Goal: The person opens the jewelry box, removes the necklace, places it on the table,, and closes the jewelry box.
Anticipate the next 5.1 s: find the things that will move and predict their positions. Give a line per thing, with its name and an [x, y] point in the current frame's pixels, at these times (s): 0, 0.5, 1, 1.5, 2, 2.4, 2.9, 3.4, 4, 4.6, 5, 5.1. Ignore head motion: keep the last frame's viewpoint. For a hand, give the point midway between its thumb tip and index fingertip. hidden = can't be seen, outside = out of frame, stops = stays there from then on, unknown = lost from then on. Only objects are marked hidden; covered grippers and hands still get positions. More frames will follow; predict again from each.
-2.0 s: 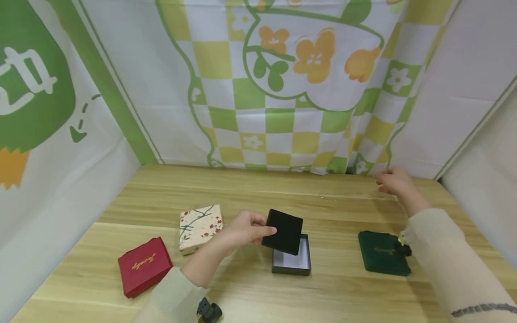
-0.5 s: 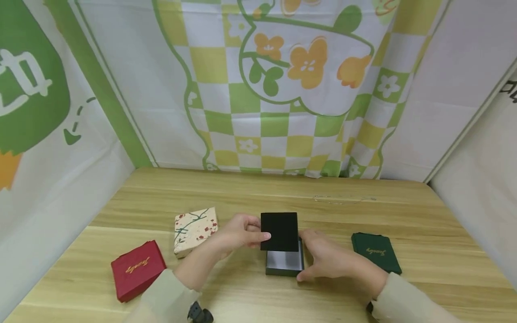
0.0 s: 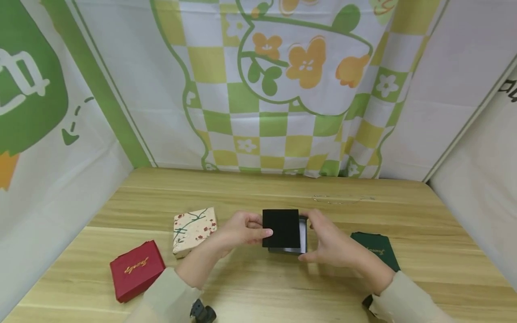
plain black foam insert: [281, 228] [279, 225] [279, 224] [283, 224] [285, 225] [287, 220] [286, 220] [283, 223] [282, 225] [292, 215] [296, 218] [297, 218]
dark green jewelry box base: [292, 244] [298, 231] [295, 230] [284, 231] [284, 231] [287, 225] [286, 225] [282, 228] [281, 230] [292, 219] [297, 222] [297, 222]
left hand: [263, 229] [262, 226] [262, 226] [266, 226] [268, 225] [266, 210] [265, 218] [265, 207] [266, 213] [273, 212] [277, 217] [278, 218]
right hand: [290, 233] [287, 227] [285, 225] [285, 225] [286, 226] [289, 221] [288, 222] [285, 224] [285, 225] [295, 217] [299, 218] [300, 217]

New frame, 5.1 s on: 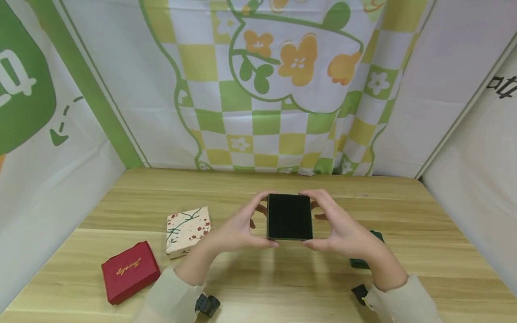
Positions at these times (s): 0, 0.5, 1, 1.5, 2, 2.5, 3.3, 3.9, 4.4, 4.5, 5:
plain black foam insert: [290, 216] [290, 214] [289, 210] [280, 198] [281, 202] [280, 204] [279, 205] [263, 203] hidden hidden hidden
dark green jewelry box base: [290, 220] [290, 217] [289, 214] [280, 203] [281, 206] [280, 209] [280, 210] [261, 209] [260, 209] [259, 210] hidden
green lid with gold lettering: [372, 249] [372, 249] [372, 249] [372, 249] [366, 249] [351, 236] [313, 203] [287, 199] [281, 199] stops
left hand: [271, 216] [268, 215] [265, 209] [257, 201] stops
right hand: [293, 215] [293, 214] [297, 209] [325, 217] [351, 246] [339, 233] [301, 203] [276, 201] [269, 200] stops

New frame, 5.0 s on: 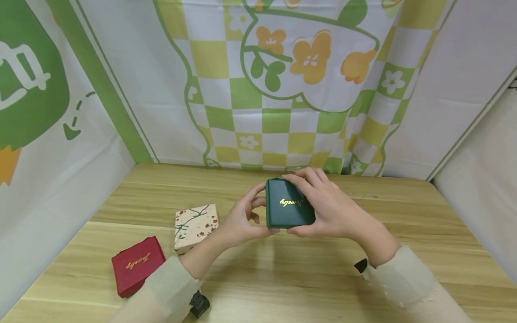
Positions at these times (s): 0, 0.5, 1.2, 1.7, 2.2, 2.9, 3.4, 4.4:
green lid with gold lettering: [291, 203] [291, 205] [293, 202] [294, 204] [294, 188] [289, 183] stops
left hand: [267, 203] [268, 204] [270, 203] [266, 193] [269, 184] stops
right hand: [278, 202] [277, 205] [300, 202] [299, 204] [300, 189] [293, 181] stops

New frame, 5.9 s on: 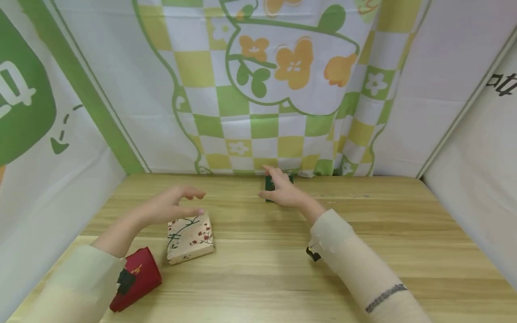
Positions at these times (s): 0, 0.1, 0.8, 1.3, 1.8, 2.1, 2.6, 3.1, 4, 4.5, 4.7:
cream floral box lid: [190, 237] [190, 237] [189, 236] [189, 237] [199, 232] [213, 231] [240, 224] [266, 219] [291, 210] stops
left hand: [201, 200] [193, 207] [175, 234] [174, 243] [185, 235] [200, 232] [224, 225] [249, 215] [266, 212] stops
right hand: [253, 178] [246, 184] [203, 223] [200, 229] [211, 225] [225, 223] [249, 218] [274, 214] [299, 211] [298, 211] [292, 208]

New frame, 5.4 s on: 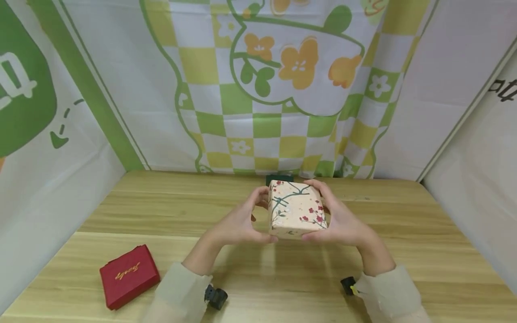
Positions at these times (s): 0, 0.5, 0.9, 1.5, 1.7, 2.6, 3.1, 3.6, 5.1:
cream floral box lid: [297, 207] [293, 207] [295, 207] [303, 201] [308, 199] [368, 205] [388, 249] [397, 279] [376, 299]
cream jewelry box base: [287, 236] [284, 237] [285, 236] [281, 222] [283, 220] [284, 206] [278, 205] [277, 204] [281, 197]
black pad with silver necklace: hidden hidden hidden [275, 222] [276, 219] [284, 206] [278, 204] [277, 204] [281, 197]
left hand: [267, 211] [268, 210] [269, 210] [270, 210] [269, 210] [262, 204] [256, 204] [254, 203] [260, 199]
right hand: [295, 206] [291, 206] [293, 205] [301, 202] [306, 200] [364, 206] [384, 244] [394, 272] [288, 184]

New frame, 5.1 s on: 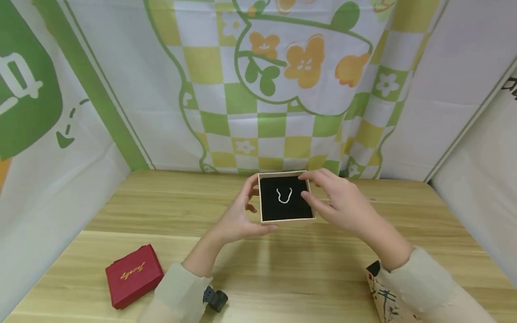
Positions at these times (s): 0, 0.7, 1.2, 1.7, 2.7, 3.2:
cream jewelry box base: [286, 197] [288, 202] [287, 200] [292, 207] [289, 215] [296, 220]
black pad with silver necklace: [286, 197] [287, 202] [287, 200] [292, 205] [295, 212] [297, 219]
left hand: [264, 199] [266, 201] [267, 201] [270, 205] [272, 210] [275, 217]
right hand: [293, 185] [292, 195] [292, 192] [295, 189] [299, 195] [299, 200]

